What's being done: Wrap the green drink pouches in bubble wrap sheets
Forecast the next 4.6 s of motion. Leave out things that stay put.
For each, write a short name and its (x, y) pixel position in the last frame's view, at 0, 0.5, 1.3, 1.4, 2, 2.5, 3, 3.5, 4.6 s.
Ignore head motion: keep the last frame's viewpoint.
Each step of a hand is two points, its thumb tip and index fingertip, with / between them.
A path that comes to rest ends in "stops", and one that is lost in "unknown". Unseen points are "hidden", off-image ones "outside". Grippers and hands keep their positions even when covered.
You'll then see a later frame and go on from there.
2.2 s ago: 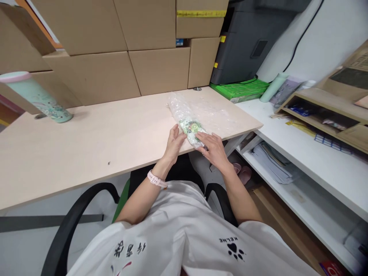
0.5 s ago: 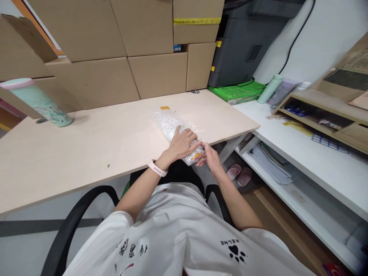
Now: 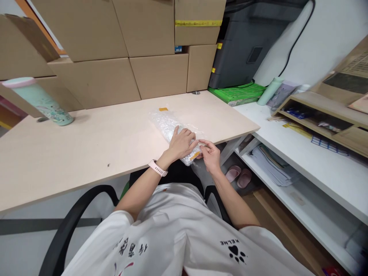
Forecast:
clear bubble wrap sheet: (177, 134) (175, 137) (173, 137) (173, 137) (175, 139) (191, 139) (172, 135) (173, 140) (165, 130)
left hand: (198, 141)/(194, 141) (190, 142)/(190, 145) (182, 141)/(190, 127) (183, 140)/(190, 128) (160, 139)/(172, 123) (183, 124)/(186, 117) (172, 128)/(163, 117) (176, 133)/(175, 121) (167, 143)/(160, 129)
right hand: (200, 145)/(199, 142) (198, 156)/(198, 154) (188, 155)/(188, 148) (180, 163)/(183, 149) (188, 158)/(177, 149) (190, 159)/(186, 150) (179, 152)/(170, 138) (182, 151)/(177, 139) (182, 130)/(182, 116)

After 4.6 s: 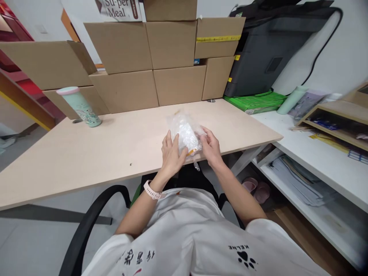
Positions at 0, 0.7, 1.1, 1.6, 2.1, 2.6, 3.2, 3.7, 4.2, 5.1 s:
green and white drink pouch: hidden (191, 145) (189, 144) (185, 145) (178, 143) (174, 144) (177, 143) (176, 139) (176, 146) (177, 149)
clear bubble wrap sheet: (185, 134) (201, 127) (197, 132) (201, 134) (212, 135) (217, 132) stops
left hand: (186, 146)/(179, 133) (188, 151)/(186, 140) (186, 152)/(185, 142) (207, 162)/(212, 155) (187, 160)/(188, 150) (177, 160)/(173, 151) (166, 162)/(167, 153) (166, 163)/(171, 160) (166, 164)/(172, 162) (165, 164)/(168, 157)
right hand: (202, 135)/(203, 122) (237, 126)/(244, 111) (199, 144)/(193, 143) (211, 146)/(208, 146) (221, 150)/(219, 148) (228, 145)/(227, 147) (176, 159)/(176, 147) (182, 149)/(178, 141) (179, 162)/(175, 158) (178, 169)/(179, 158)

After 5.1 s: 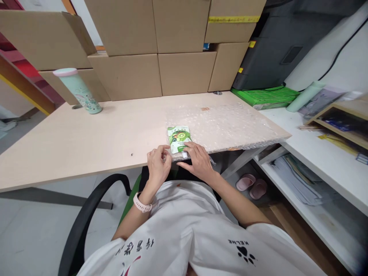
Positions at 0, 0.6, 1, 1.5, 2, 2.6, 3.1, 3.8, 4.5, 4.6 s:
green and white drink pouch: (179, 141) (191, 132) (204, 133) (203, 134) (205, 137) (216, 134) (214, 134) (213, 135) (226, 133) (225, 133)
clear bubble wrap sheet: (223, 128) (229, 127) (231, 125) (229, 125) (230, 125) (229, 124) (225, 125) (225, 125) (218, 126) (218, 126)
left hand: (167, 155)/(170, 149) (190, 142)/(184, 123) (229, 146)/(232, 132) (228, 142)/(227, 129) (204, 142)/(195, 127) (231, 156)/(233, 140) (226, 158)/(232, 143) (213, 150)/(219, 140) (225, 158)/(232, 139) (223, 158)/(232, 140)
right hand: (180, 161)/(182, 151) (191, 148)/(192, 140) (211, 145)/(207, 139) (224, 142)/(221, 142) (212, 152)/(210, 140) (220, 142)/(215, 144) (224, 146)/(219, 144) (224, 149)/(219, 140) (235, 142)/(233, 149) (239, 144)/(237, 149)

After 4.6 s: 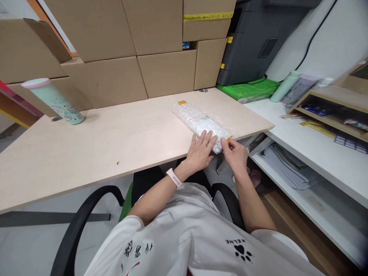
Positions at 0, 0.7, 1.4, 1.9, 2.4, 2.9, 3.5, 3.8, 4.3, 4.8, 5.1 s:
green and white drink pouch: (211, 131) (199, 137) (199, 142) (195, 139) (202, 153) (198, 162) hidden hidden hidden hidden (175, 123)
clear bubble wrap sheet: (203, 125) (197, 131) (196, 136) (192, 132) (199, 143) (189, 134) (186, 141) (179, 137) (176, 138) (176, 137) (169, 98)
left hand: (211, 155)/(218, 137) (199, 154)/(208, 148) (192, 156)/(203, 151) (195, 154)/(208, 144) (202, 168)/(209, 161) (174, 145)/(205, 138) (178, 136)/(183, 118) (173, 133)/(169, 114) (181, 137)/(178, 122) (168, 130)/(160, 123) (169, 131)/(162, 118)
right hand: (225, 140)/(223, 146) (208, 153)/(204, 147) (223, 145)/(223, 149) (207, 152)/(205, 156) (211, 149)/(202, 157) (203, 169)/(200, 167) (186, 130)/(194, 136) (179, 129)/(179, 120) (175, 132)/(171, 127) (185, 125)/(184, 124) (175, 138)/(185, 111)

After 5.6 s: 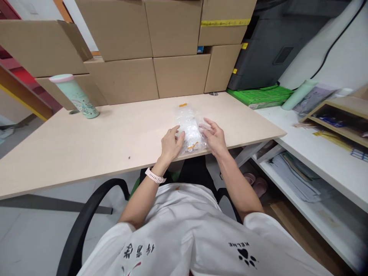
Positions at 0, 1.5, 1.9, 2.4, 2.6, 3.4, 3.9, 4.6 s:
green and white drink pouch: (190, 135) (179, 137) (190, 139) (199, 138) (199, 138) (189, 132) (169, 144) (170, 143)
clear bubble wrap sheet: (189, 130) (196, 128) (209, 129) (213, 127) (211, 127) (206, 129) stops
left hand: (185, 131)/(182, 127) (164, 132)/(163, 126) (190, 155)/(190, 147) (171, 147)/(162, 133) (165, 149)/(152, 134) (163, 161)/(166, 159) (161, 161)/(162, 157) (159, 157)/(154, 148)
right hand: (202, 128)/(202, 116) (192, 138)/(188, 139) (209, 138)/(206, 141) (221, 131)/(223, 138) (223, 130)/(223, 130) (193, 133)/(192, 129) (175, 145)/(168, 146) (173, 169)/(169, 150)

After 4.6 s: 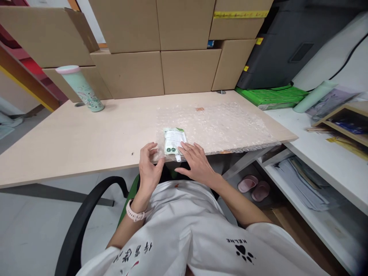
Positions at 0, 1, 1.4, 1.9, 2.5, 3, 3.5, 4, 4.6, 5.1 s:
green and white drink pouch: (175, 142) (196, 137) (197, 138) (199, 141) (198, 138) (210, 127) (209, 130) (208, 132) (203, 136) (220, 127)
clear bubble wrap sheet: (213, 130) (227, 127) (227, 127) (226, 127) (217, 125) (218, 122) (218, 122) (218, 122) (214, 123) (216, 120)
left hand: (163, 156)/(158, 146) (213, 148)/(219, 148) (210, 151)/(219, 153) (205, 149)/(203, 137) (202, 145)/(191, 127) (226, 143)/(227, 127) (227, 144)/(227, 135) (220, 148)/(219, 132) (197, 142)/(194, 126) (235, 154)/(232, 133)
right hand: (176, 168)/(174, 148) (204, 163)/(196, 155) (224, 158)/(223, 144) (208, 150)/(204, 139) (200, 153)/(201, 137) (211, 147)/(206, 142) (219, 155)/(214, 153) (221, 144)/(216, 134) (208, 153)/(207, 141) (224, 141)/(222, 141)

